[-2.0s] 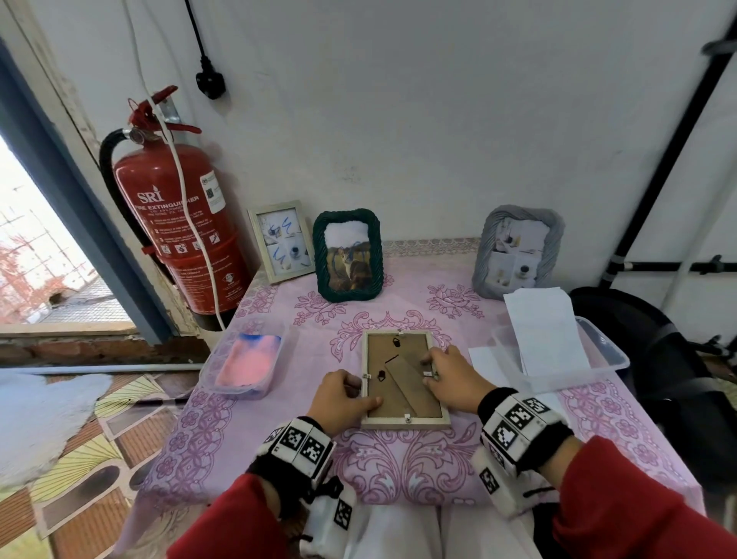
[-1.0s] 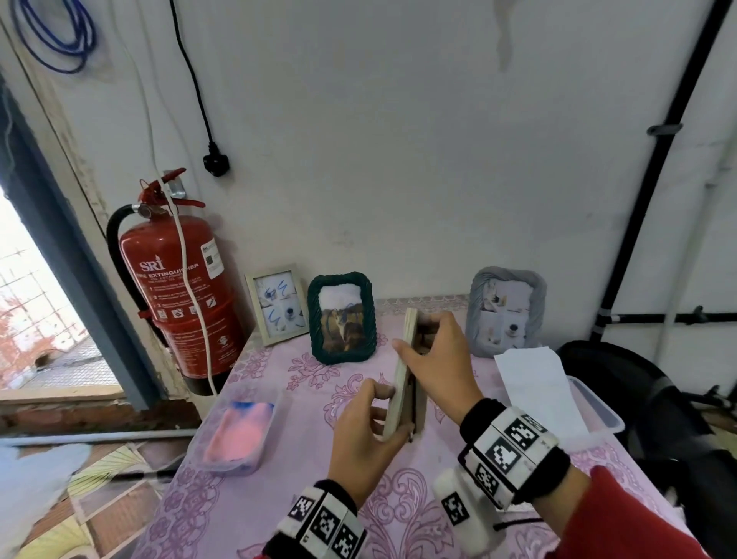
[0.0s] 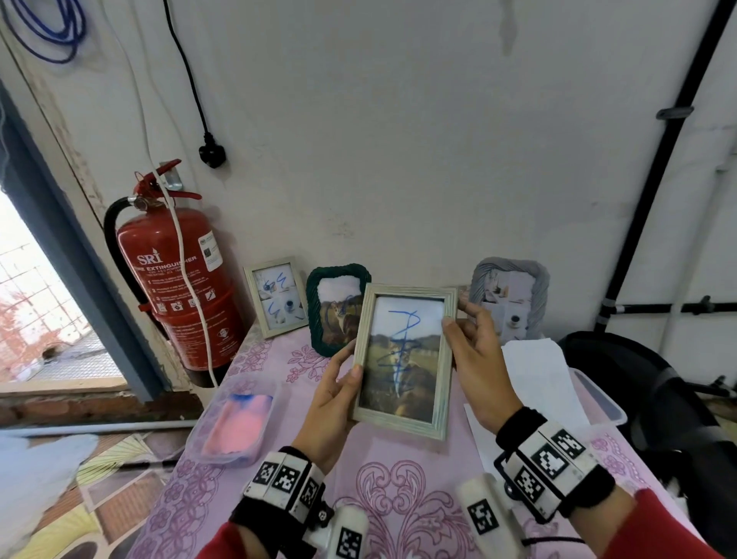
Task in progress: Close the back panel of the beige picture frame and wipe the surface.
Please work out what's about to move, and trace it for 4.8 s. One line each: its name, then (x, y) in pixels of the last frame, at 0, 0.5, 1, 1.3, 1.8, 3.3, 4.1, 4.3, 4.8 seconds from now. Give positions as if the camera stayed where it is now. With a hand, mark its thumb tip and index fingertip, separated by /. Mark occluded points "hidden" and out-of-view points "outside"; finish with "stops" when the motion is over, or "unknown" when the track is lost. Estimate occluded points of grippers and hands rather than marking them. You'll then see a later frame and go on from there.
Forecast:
beige picture frame with cat photo: (404, 360) (392, 386) (389, 417) (388, 422) stops
pink and blue cloth: (237, 424) (237, 424) (237, 424) (237, 424) (237, 424) (243, 352) (394, 422) stops
left hand: (358, 366)/(362, 341) (358, 397)/(356, 375) (360, 435)/(352, 407) (359, 436)/(350, 412) (353, 437)/(348, 411) (244, 365)/(239, 343) (379, 410)/(385, 406) (393, 423)/(389, 395) (373, 465)/(359, 388)
right hand: (441, 324)/(448, 299) (416, 403)/(425, 369) (418, 435)/(415, 408) (418, 437)/(413, 412) (416, 437)/(419, 405) (417, 438)/(415, 396) (417, 439)/(415, 396) (430, 428)/(415, 396) (421, 406)/(428, 380)

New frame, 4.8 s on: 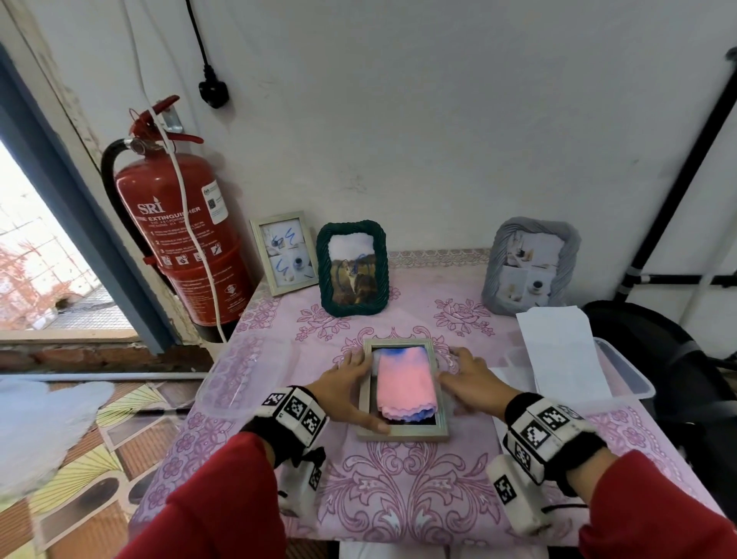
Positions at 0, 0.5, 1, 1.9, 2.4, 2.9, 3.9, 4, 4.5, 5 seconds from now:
pink and blue cloth: (404, 383) (398, 375) (385, 390) (392, 360) (395, 409) (412, 387) (390, 408) (393, 411) (395, 374) (389, 391)
right hand: (435, 371)/(442, 344) (403, 380)/(401, 380) (394, 399)/(383, 397) (409, 368)/(398, 368) (401, 419)/(388, 411) (426, 385)/(415, 390) (396, 418)/(386, 416) (403, 418)/(392, 415) (405, 372)/(394, 362) (397, 398)/(377, 384)

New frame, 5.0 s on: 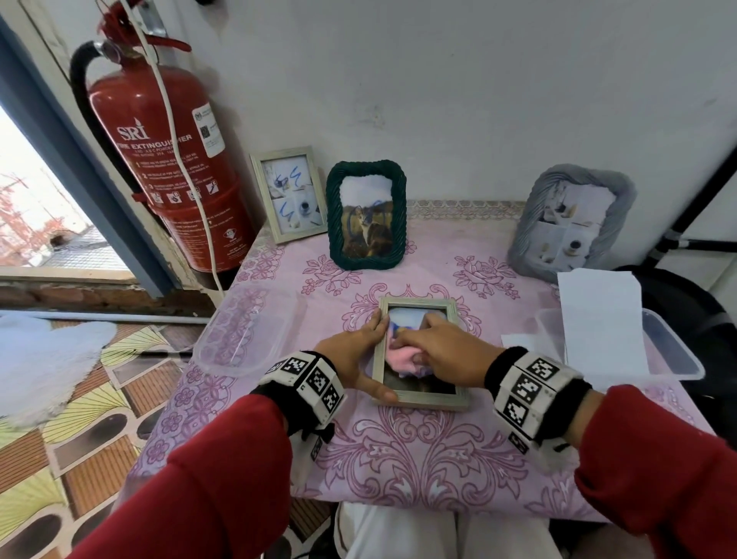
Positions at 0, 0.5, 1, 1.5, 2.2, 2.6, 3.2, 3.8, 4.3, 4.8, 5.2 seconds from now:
pink and blue cloth: (404, 355) (415, 359) (411, 334) (420, 350) (427, 350) (430, 352) (425, 344) (301, 298) (260, 318) (260, 329) (265, 332)
left hand: (392, 394)/(389, 311) (391, 395)/(389, 312) (392, 395)/(387, 311) (399, 400)/(389, 312) (403, 339)/(391, 332) (423, 351)/(399, 337) (414, 342)/(404, 300) (288, 298)/(300, 272) (244, 326)/(257, 291) (250, 336)/(258, 309) (269, 337)/(271, 312)
right hand: (413, 363)/(390, 347) (434, 359)/(414, 348) (415, 341)/(401, 317) (434, 342)/(418, 331) (469, 331)/(456, 314) (457, 357)/(454, 324) (458, 361)/(457, 326) (449, 358)/(456, 332) stops

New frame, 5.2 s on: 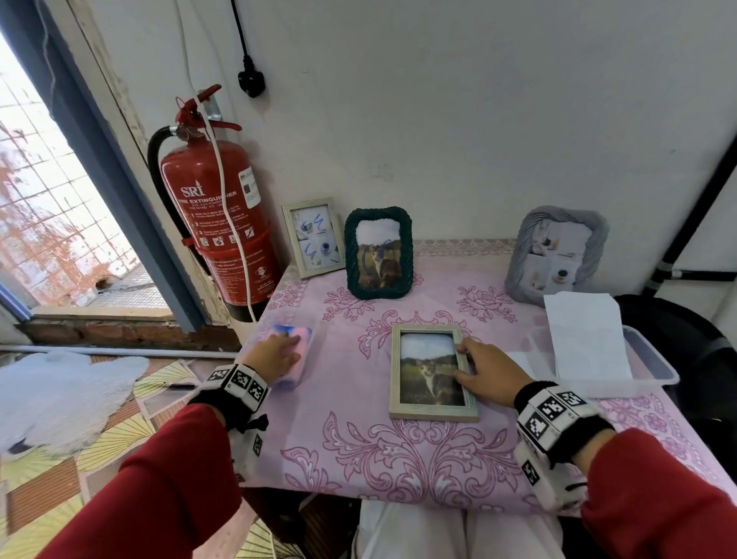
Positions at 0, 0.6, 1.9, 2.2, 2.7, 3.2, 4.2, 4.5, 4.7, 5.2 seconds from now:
beige picture frame with cat photo: (431, 370) (431, 370) (438, 322) (449, 300) (473, 253) (469, 196) (455, 228) (456, 230) (457, 228) (457, 224)
left hand: (296, 354)/(297, 334) (322, 307)/(324, 289) (414, 322)/(404, 294) (421, 302)/(413, 273) (441, 266)/(433, 233) (441, 163)/(437, 149) (452, 194)/(440, 192) (455, 195)/(443, 192) (455, 193)/(444, 190) (427, 178)/(426, 169)
right hand: (452, 371)/(457, 350) (451, 370)/(456, 349) (463, 324)/(479, 306) (476, 296)/(490, 277) (507, 229)/(513, 222) (491, 181)/(499, 178) (474, 218)/(478, 217) (477, 221)/(481, 220) (477, 219)/(485, 214) (462, 195)/(464, 169)

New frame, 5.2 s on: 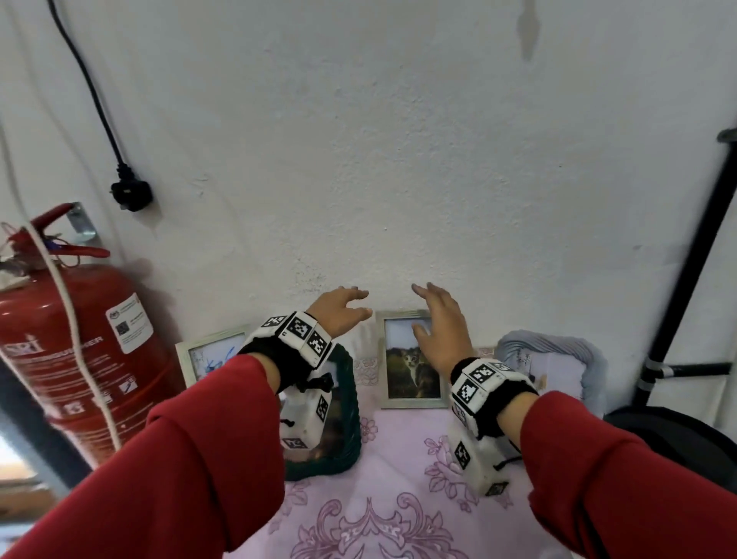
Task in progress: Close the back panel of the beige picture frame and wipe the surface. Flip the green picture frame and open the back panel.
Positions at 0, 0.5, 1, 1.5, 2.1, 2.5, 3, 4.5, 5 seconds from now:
green picture frame: (334, 421) (334, 421) (297, 438) outside outside outside outside outside outside
left hand: (365, 307)/(364, 290) (270, 367)/(255, 338) (267, 428)/(254, 409) (263, 504)/(256, 474) outside/(302, 527) outside outside outside outside
right hand: (413, 322)/(412, 288) (356, 372)/(366, 353) (352, 411)/(362, 396) (385, 460)/(382, 457) outside outside outside/(451, 530) outside outside

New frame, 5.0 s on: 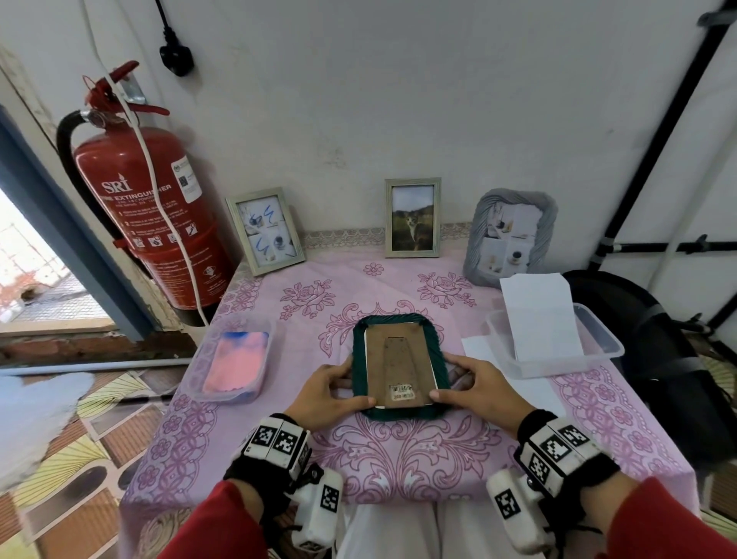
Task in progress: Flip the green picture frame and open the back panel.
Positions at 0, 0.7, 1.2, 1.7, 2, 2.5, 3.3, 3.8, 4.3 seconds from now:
left hand: (372, 401)/(371, 365) (367, 396)/(368, 368) (360, 395)/(370, 366) (347, 349)/(347, 343) (359, 325)/(356, 321) (366, 326)/(355, 325) (358, 333)/(354, 325) (392, 371)/(379, 371) (402, 378)/(380, 367)
right hand: (430, 395)/(437, 349) (437, 394)/(440, 350) (441, 395)/(440, 352) (448, 350)/(441, 347) (425, 321)/(429, 317) (415, 323)/(426, 321) (427, 330)/(427, 319) (434, 376)/(432, 332) (434, 378)/(433, 335)

